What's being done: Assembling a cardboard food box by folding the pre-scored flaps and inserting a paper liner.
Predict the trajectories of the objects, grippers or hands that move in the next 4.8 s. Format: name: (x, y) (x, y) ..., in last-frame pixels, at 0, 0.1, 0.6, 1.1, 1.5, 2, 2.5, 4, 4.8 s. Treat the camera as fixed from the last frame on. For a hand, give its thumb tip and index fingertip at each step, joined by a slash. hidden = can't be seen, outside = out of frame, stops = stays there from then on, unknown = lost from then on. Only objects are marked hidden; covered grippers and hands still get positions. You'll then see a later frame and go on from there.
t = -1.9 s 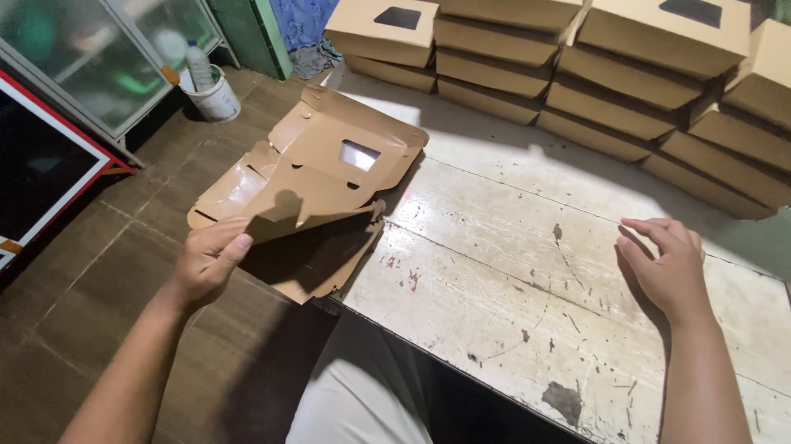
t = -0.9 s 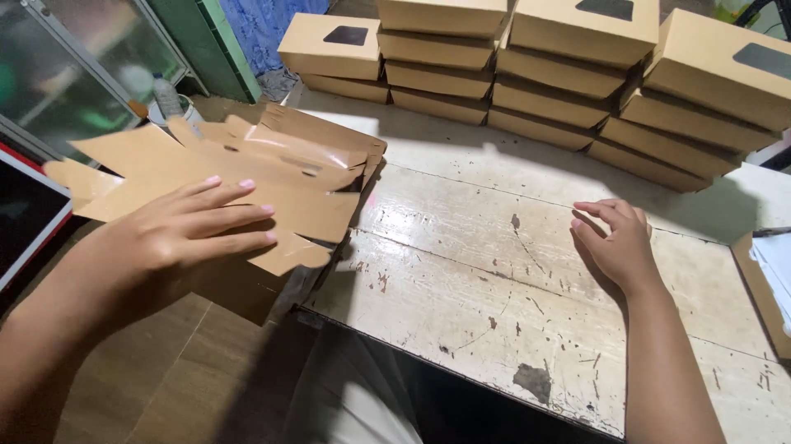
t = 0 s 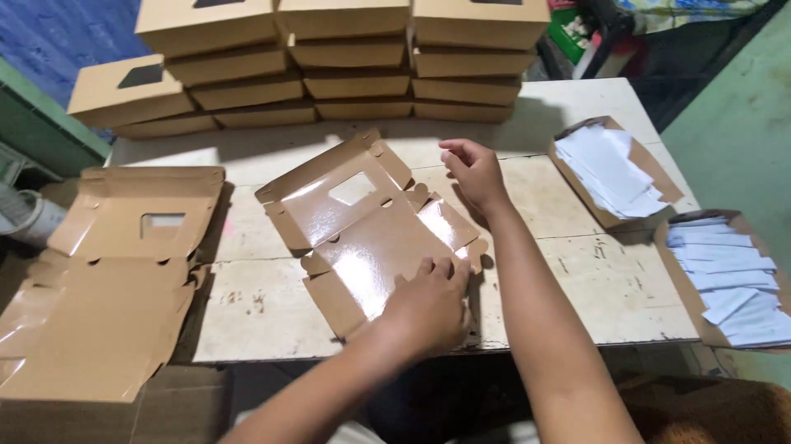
brown cardboard food box blank with window: (371, 234) (372, 233) (369, 218) (369, 215) (367, 213) (376, 213) (378, 213) (382, 224) (375, 225)
left hand: (465, 305)/(466, 266) (452, 306)/(465, 265) (431, 223)/(422, 184) (411, 205)/(415, 179) (393, 210)/(407, 182) (401, 202)/(388, 165) (381, 179)/(389, 166) (372, 181)/(387, 175) (371, 176)/(378, 158)
right hand: (444, 153)/(440, 143) (451, 149)/(447, 141) (463, 145)/(458, 160) (445, 171)/(461, 189) (430, 200)/(446, 202) (462, 186)/(462, 164) (445, 170)/(451, 168) (437, 171)/(435, 168) (414, 180)/(411, 176)

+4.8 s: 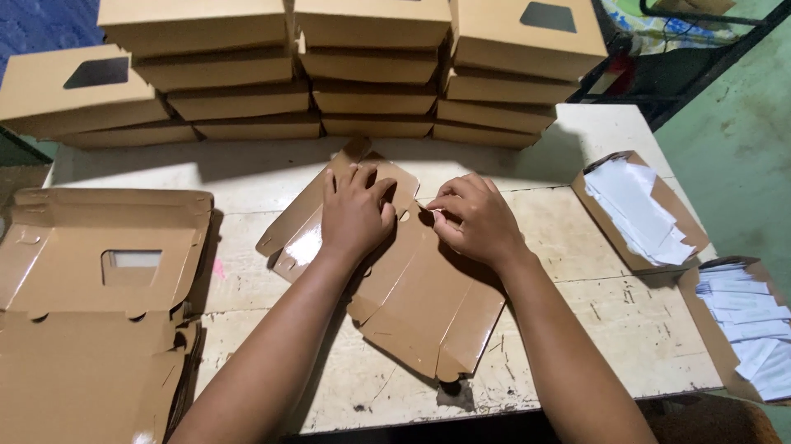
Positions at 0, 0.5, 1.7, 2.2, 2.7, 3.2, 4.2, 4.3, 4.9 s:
brown cardboard food box blank with window: (391, 261) (395, 261) (412, 281) (414, 287) (416, 289) (421, 280) (417, 293) (417, 293) (423, 290)
left hand: (385, 204)/(391, 184) (382, 205)/(392, 184) (397, 221)/(402, 215) (399, 222)/(396, 222) (399, 221)/(401, 221) (401, 223)/(406, 216) (407, 220)/(412, 217) (406, 219)/(411, 216) (402, 201)/(403, 197)
right hand: (437, 215)/(434, 210) (417, 233)/(421, 226) (463, 222)/(450, 207) (436, 242)/(433, 231) (443, 230)/(432, 185) (465, 216)/(468, 166) (449, 211)/(438, 195) (447, 212)/(437, 195) (467, 197)/(468, 178)

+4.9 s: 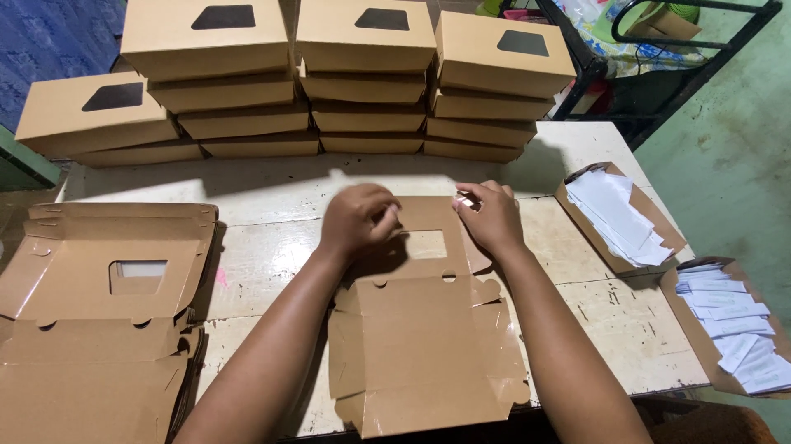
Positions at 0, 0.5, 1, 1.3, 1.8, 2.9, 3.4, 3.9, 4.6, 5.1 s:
left hand: (395, 210)/(396, 206) (378, 201)/(374, 164) (389, 211)/(389, 189) (394, 212)/(391, 189) (361, 207)/(370, 187) (371, 213)/(381, 214) (370, 205)/(371, 167) (370, 203)/(376, 167) (398, 236)/(412, 202) (399, 235)/(409, 201)
right hand: (458, 208)/(457, 190) (467, 204)/(465, 192) (451, 210)/(458, 190) (440, 221)/(442, 191) (440, 223)/(440, 188) (438, 232)/(442, 226) (463, 199)/(463, 197) (466, 205)/(463, 196) (461, 208)/(455, 197) (461, 212)/(453, 197)

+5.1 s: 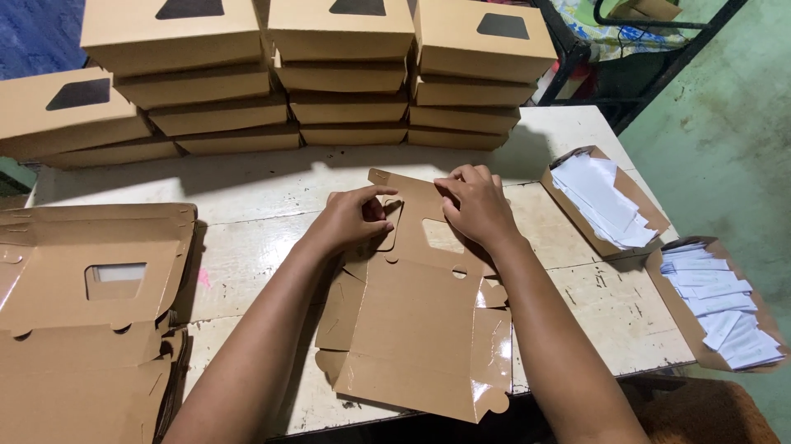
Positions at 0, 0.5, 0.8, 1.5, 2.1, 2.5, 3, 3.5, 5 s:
brown cardboard food box blank with window: (420, 284) (408, 285) (398, 279) (410, 269) (414, 265) (421, 255) (431, 249) (435, 244) (442, 233)
left hand: (387, 228)/(395, 193) (369, 215)/(375, 168) (350, 215)/(358, 180) (386, 244)/(407, 210) (398, 235)/(405, 212) (376, 216)/(377, 181) (389, 214)/(398, 176) (389, 238)/(408, 207) (354, 204)/(362, 179)
right hand: (448, 202)/(440, 187) (407, 257)/(401, 213) (403, 291)/(391, 226) (412, 236)/(426, 210) (401, 252)/(415, 220) (395, 259)/(411, 212) (403, 240)/(419, 197) (412, 233)/(427, 190) (414, 243)/(419, 198)

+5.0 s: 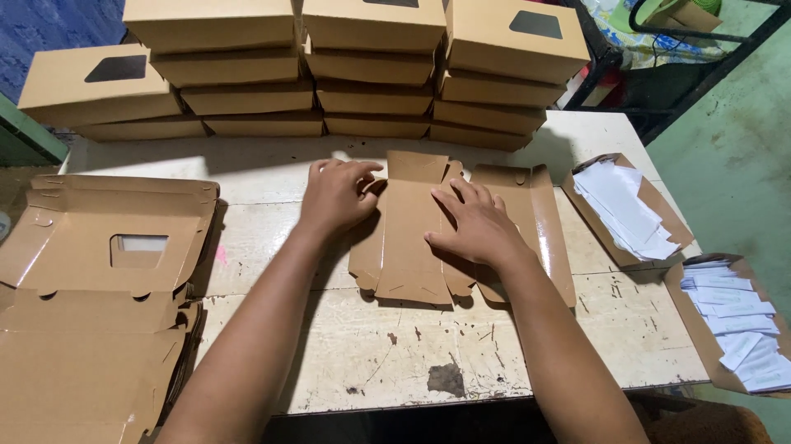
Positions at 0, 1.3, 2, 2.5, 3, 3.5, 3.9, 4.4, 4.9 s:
brown cardboard food box blank with window: (455, 229) (442, 239) (447, 233) (453, 232) (457, 233) (451, 227) (468, 225) (453, 231) (406, 300)
left hand: (369, 195)/(379, 170) (343, 180)/(333, 125) (371, 168)/(326, 112) (390, 183)/(373, 147) (383, 193)/(382, 146) (380, 165)/(366, 129) (404, 205)/(409, 144) (385, 169)/(397, 132) (388, 204)/(404, 161)
right hand: (427, 237)/(434, 193) (409, 287)/(403, 218) (410, 278)/(410, 212) (404, 281)/(408, 208) (438, 231)/(426, 192) (455, 222)/(428, 186) (450, 208)/(443, 190) (438, 231)/(433, 220) (382, 324)/(368, 311)

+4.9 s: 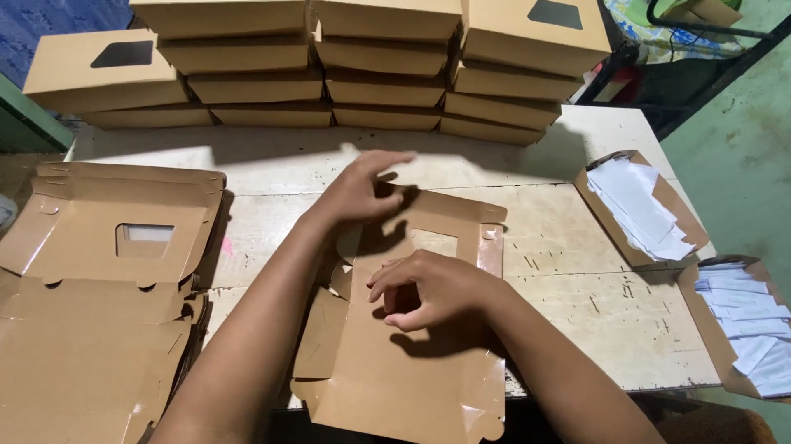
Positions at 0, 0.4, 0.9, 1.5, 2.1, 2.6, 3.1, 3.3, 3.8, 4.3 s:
brown cardboard food box blank with window: (414, 296) (415, 254) (435, 236) (438, 236) (448, 239) (459, 238) (428, 240) (417, 237) (413, 231) (411, 224)
left hand: (396, 198)/(414, 154) (360, 175)/(374, 162) (380, 189)/(374, 188) (358, 188)/(367, 164) (386, 172)/(425, 163) (410, 197)/(446, 183) (381, 142)/(361, 82) (448, 211)/(459, 157) (412, 221)/(418, 180) (406, 219)/(410, 170)
right hand: (389, 320)/(375, 306) (411, 287)/(403, 263) (419, 254)/(418, 236) (427, 245)/(441, 247) (454, 241)/(470, 241) (452, 251)/(465, 243) (423, 253)/(405, 231) (425, 257)/(418, 230) (492, 195)/(519, 172) (547, 143)/(503, 148)

